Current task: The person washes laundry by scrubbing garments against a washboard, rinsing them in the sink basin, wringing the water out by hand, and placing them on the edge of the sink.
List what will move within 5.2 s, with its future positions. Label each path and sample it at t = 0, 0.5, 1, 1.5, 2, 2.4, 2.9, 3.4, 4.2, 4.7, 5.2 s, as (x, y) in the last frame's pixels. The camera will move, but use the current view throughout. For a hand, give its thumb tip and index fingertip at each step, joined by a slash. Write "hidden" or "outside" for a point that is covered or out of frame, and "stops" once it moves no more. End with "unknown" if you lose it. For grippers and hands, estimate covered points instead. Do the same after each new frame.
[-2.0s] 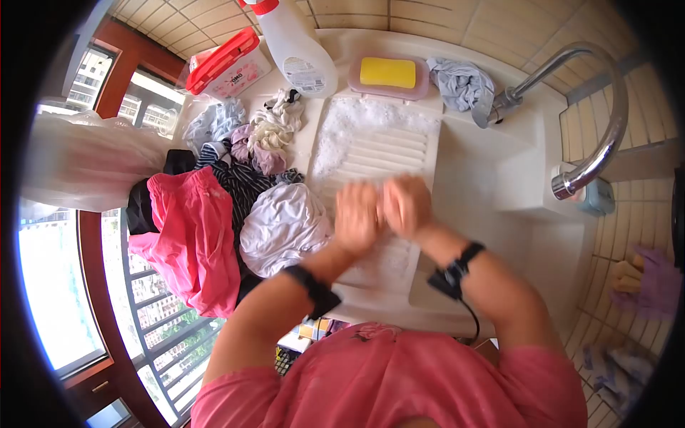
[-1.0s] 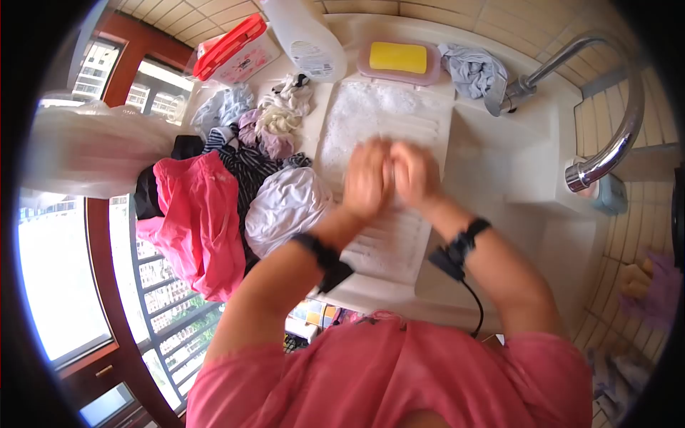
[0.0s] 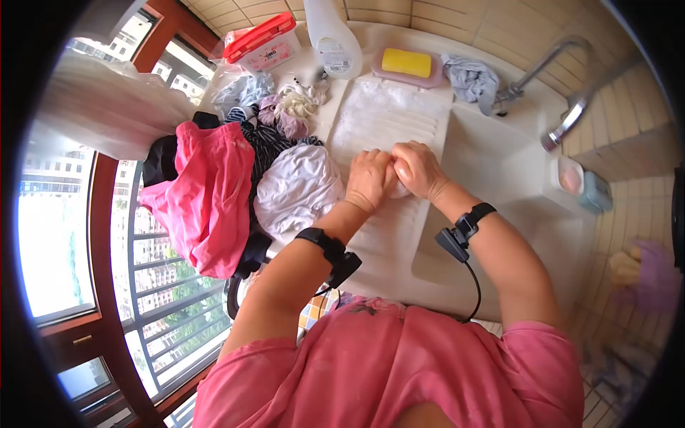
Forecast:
plain white garment: (396, 184) (423, 214) (520, 230) (540, 260) (550, 268) (533, 271) (524, 254) (477, 229) (483, 232) (580, 227) (483, 229)
left hand: (394, 169)/(389, 161) (399, 219)/(396, 198) (372, 176)/(373, 166) (468, 262)/(472, 257) (513, 230)/(513, 220) (507, 224)/(516, 219) (536, 204)/(541, 196) (463, 222)/(471, 192) (480, 209)/(485, 195) (560, 242)/(567, 203) (465, 245)/(463, 239)
right hand: (397, 168)/(401, 167) (450, 219)/(446, 198) (605, 225)/(603, 205) (568, 235)/(560, 221) (622, 274)/(614, 249) (589, 253)/(584, 232) (558, 254)/(550, 239) (476, 228)/(479, 201) (502, 215)/(503, 204) (599, 234)/(598, 212) (543, 295)/(572, 287)

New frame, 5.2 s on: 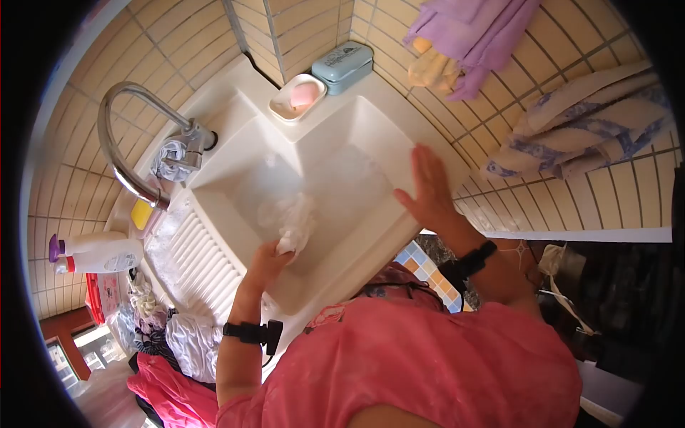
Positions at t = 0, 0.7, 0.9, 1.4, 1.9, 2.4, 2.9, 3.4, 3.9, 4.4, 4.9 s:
plain white garment: (293, 225) (298, 220) (299, 220) (300, 222) (293, 225) (290, 225) (282, 230) (258, 218) (286, 218) (271, 216) (244, 207)
left hand: (294, 253)/(293, 247) (303, 252)/(305, 248) (308, 252)/(308, 250) (311, 244)/(310, 239) (300, 250)/(298, 247) (306, 255)/(304, 253) (288, 242)/(286, 239) (229, 196)/(231, 199) (259, 207)/(253, 212) (248, 203)/(260, 196) (219, 212)/(245, 207)
right hand: (395, 195)/(411, 154) (360, 120)/(380, 80) (360, 127)/(367, 88) (335, 149)/(328, 114) (312, 210)/(312, 206) (327, 139)/(332, 143) (299, 226)/(290, 221) (246, 195)/(245, 188) (281, 204)/(274, 196) (242, 192)/(252, 194) (219, 214)/(215, 209)

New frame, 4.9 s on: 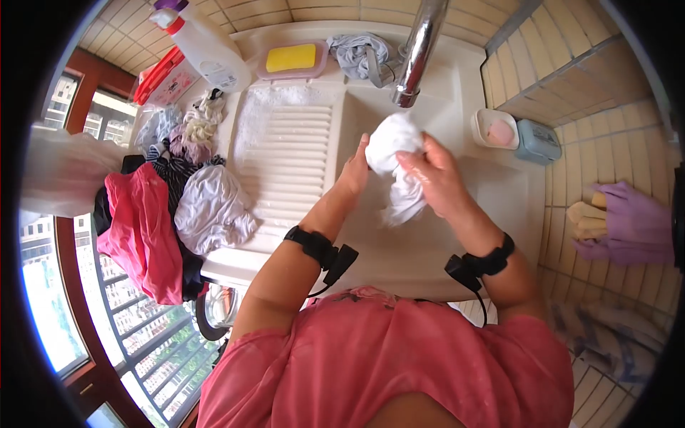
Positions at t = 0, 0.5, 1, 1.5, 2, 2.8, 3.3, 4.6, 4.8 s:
plain white garment: (398, 160) (398, 174) (387, 176) (379, 173) (395, 185) (394, 170) (389, 170) (411, 195) (413, 202)
left hand: (361, 136)/(377, 153) (368, 169)/(378, 171) (369, 164)/(376, 174) (382, 160)/(392, 155) (394, 191)/(370, 172) (369, 142)/(391, 134) (373, 135)/(392, 134) (402, 172)/(410, 167) (399, 174)/(408, 171)
right hand: (401, 154)/(395, 143) (413, 160)/(420, 151) (389, 176)/(387, 163) (385, 166)/(383, 155) (416, 207)/(411, 182) (451, 163)/(430, 168) (418, 165)/(389, 169) (436, 166)/(387, 184) (444, 163)/(393, 172)

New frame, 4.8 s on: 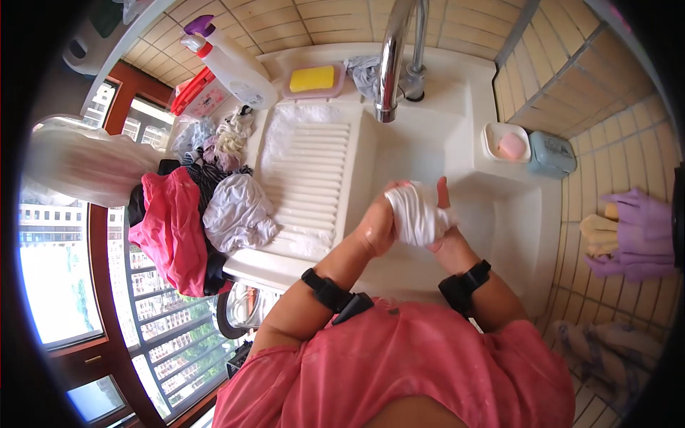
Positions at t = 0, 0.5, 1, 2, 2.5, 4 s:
plain white garment: (417, 214) (408, 196) (419, 176) (393, 189) (404, 192) (382, 220)
left hand: (402, 186)/(411, 184) (394, 172)/(400, 166) (395, 166)/(399, 172) (403, 178)/(386, 170) (350, 149)/(407, 140) (385, 193)/(379, 195)
right hand: (449, 176)/(400, 185) (389, 220)/(387, 204) (421, 174)/(408, 175) (381, 208)/(395, 194) (427, 173)/(382, 194) (441, 264)/(455, 242)

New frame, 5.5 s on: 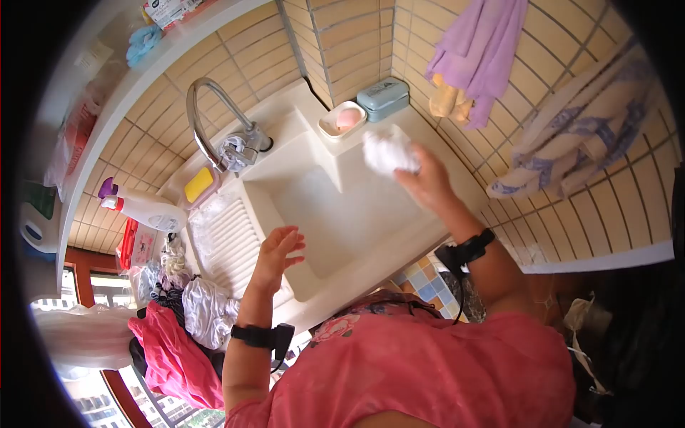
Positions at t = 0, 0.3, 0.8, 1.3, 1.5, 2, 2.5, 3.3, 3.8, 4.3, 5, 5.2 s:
plain white garment: (387, 153) (410, 125) (415, 130) stops
white garment with black lettering: (209, 311) (209, 311) (211, 303) (230, 270) (248, 259) (293, 216) (323, 227) (303, 222) (261, 228) (243, 244) (235, 234) (251, 270)
left hand: (294, 233)/(297, 229) (278, 255)/(279, 252) (212, 311)/(179, 304) (209, 284)/(202, 276) (211, 266)/(221, 256) (260, 229)/(253, 213) (293, 245)/(284, 241) (270, 212)/(295, 208) (213, 223)/(237, 217) (230, 262)/(221, 259) (209, 233)/(201, 229) (237, 278)/(228, 266)
right hand: (399, 172)/(409, 145) (423, 148)/(429, 116) (374, 172)/(364, 144) (217, 278)/(210, 245) (215, 238)/(215, 231) (296, 179)/(288, 173) (316, 233)/(304, 216) (273, 213)/(273, 213) (248, 207)/(249, 210) (226, 253)/(231, 248) (211, 224)/(214, 218) (231, 270)/(230, 265)

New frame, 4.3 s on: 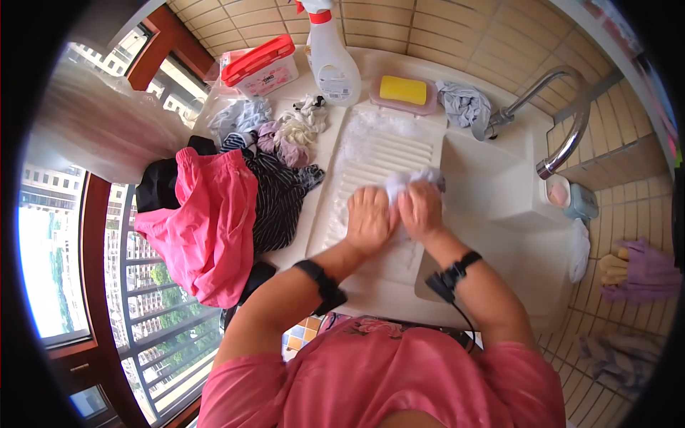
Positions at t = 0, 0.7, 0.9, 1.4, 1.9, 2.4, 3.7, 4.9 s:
white garment with black lettering: (404, 193) (408, 167) (400, 212) (394, 211) (397, 182) (494, 223) (436, 260) (528, 340)
left hand: (394, 207)/(385, 194) (390, 154)/(383, 139) (389, 231)/(387, 209) (391, 225)/(389, 213) (394, 189)/(368, 168) (487, 204)/(476, 205) (395, 231)/(398, 213) (529, 300)/(547, 230)
right hand: (399, 195)/(406, 195) (403, 149)/(408, 145) (396, 221)/(398, 214) (397, 216)/(398, 208) (400, 185)/(412, 162) (499, 206)/(489, 201) (488, 223)/(486, 206) (645, 255)/(639, 231)

